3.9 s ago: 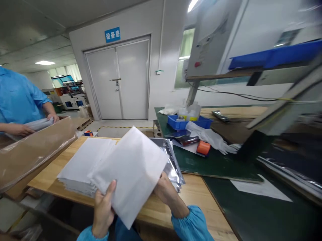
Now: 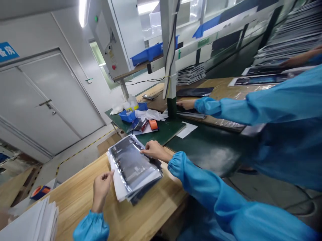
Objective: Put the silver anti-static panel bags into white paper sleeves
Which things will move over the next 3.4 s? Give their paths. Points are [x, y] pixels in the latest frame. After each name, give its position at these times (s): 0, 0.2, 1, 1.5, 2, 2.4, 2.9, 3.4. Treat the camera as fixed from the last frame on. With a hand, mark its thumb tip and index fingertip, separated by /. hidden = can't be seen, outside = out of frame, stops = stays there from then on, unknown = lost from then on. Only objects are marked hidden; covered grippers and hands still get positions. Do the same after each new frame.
silver anti-static panel bag: [132, 162] [137, 159] [152, 153] [194, 180] [207, 201] [188, 202] [168, 172] [159, 172]
white paper sleeve: [118, 182] [119, 176] [117, 174] [140, 135] [142, 150] [140, 150] [139, 157] [117, 162]
left hand: [116, 170]/[114, 176] [117, 167]/[115, 171] [116, 162]/[113, 166] [126, 146]/[121, 148] [141, 160]/[143, 158] [128, 174]/[130, 169] [136, 194]/[140, 201] [139, 200]/[128, 196]
right hand: [141, 150]/[147, 152] [141, 151]/[147, 151] [145, 150]/[146, 149] [193, 171]/[188, 169] [200, 183]/[189, 181] [181, 179]/[174, 176] [169, 159]/[169, 159] [147, 179]/[145, 176]

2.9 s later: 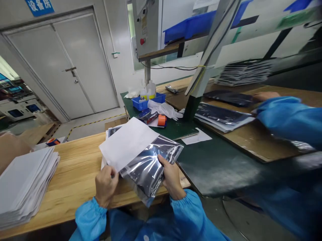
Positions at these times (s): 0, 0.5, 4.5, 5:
silver anti-static panel bag: [147, 164] [127, 156] hidden hidden
white paper sleeve: [128, 143] [97, 138] outside [20, 224]
left hand: [115, 170]/[116, 176] [110, 174]/[101, 167] [68, 185]/[55, 181] [33, 202]/[52, 203]
right hand: [157, 154]/[158, 155] [125, 162]/[126, 159] unknown

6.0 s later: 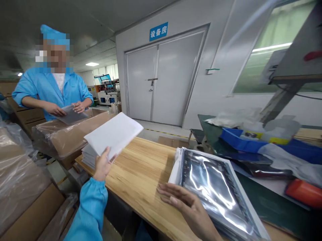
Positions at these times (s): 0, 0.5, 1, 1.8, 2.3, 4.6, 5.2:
white paper sleeve: [115, 135] [104, 141] stops
silver anti-static panel bag: [214, 191] [214, 191] [246, 185] [243, 170] [247, 206] outside outside
white paper sleeve: [175, 171] [175, 171] [181, 162] [189, 134] hidden [210, 173] [204, 168]
left hand: [110, 148]/[108, 146] [141, 162]/[135, 166] [201, 159]/[190, 162] [210, 150]/[198, 139] unknown
right hand: [171, 195]/[164, 185] [248, 193]/[257, 209] [239, 191]/[248, 200] [286, 182]/[275, 181] [244, 193]/[231, 187] outside/[320, 239] [295, 227]/[280, 217]

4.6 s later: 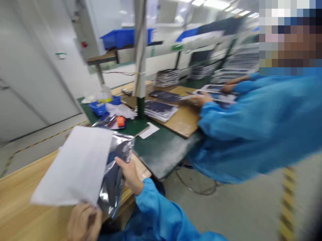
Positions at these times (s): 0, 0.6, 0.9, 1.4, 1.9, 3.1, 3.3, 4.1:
silver anti-static panel bag: [115, 171] [104, 180] [84, 179] outside hidden [55, 210] [27, 224] [29, 235]
white paper sleeve: [78, 166] [66, 170] [30, 181] outside outside [4, 214] outside outside
left hand: [98, 212]/[94, 216] [62, 194]/[58, 188] outside outside outside outside outside outside
right hand: [114, 160]/[117, 156] [103, 167]/[105, 162] [74, 186]/[78, 181] outside unknown

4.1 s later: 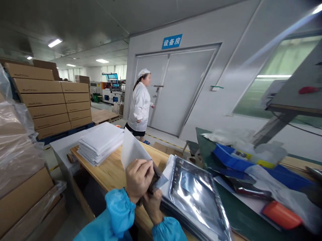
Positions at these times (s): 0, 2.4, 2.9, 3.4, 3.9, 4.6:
silver anti-static panel bag: [156, 179] [131, 223] [136, 177] [137, 170] [160, 171] [152, 180]
white paper sleeve: [135, 154] [134, 201] [141, 186] [149, 185] [161, 189] [156, 195]
left hand: [152, 166]/[156, 164] [110, 194]/[110, 184] [112, 171]/[110, 162] [107, 153]/[103, 153] [148, 177]/[147, 171] [131, 179]/[128, 178]
right hand: [141, 185]/[143, 192] [181, 236]/[176, 228] [176, 189]/[182, 197] [179, 177]/[185, 182] [188, 184]/[190, 189] [189, 211]/[183, 202]

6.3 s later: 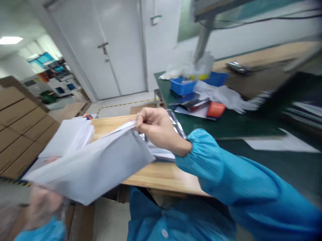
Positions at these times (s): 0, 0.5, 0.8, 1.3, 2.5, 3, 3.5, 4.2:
white paper sleeve: [96, 166] [115, 172] [129, 175] [117, 175] [79, 128] stops
left hand: [47, 187]/[55, 162] [101, 205]/[110, 194] [92, 185]/[89, 164] [75, 164]/[85, 163] [125, 160]/[126, 155] unknown
right hand: [132, 125]/[138, 128] [121, 156]/[117, 156] [119, 166]/[122, 160] [106, 174]/[113, 172] [197, 159]/[198, 156] unknown

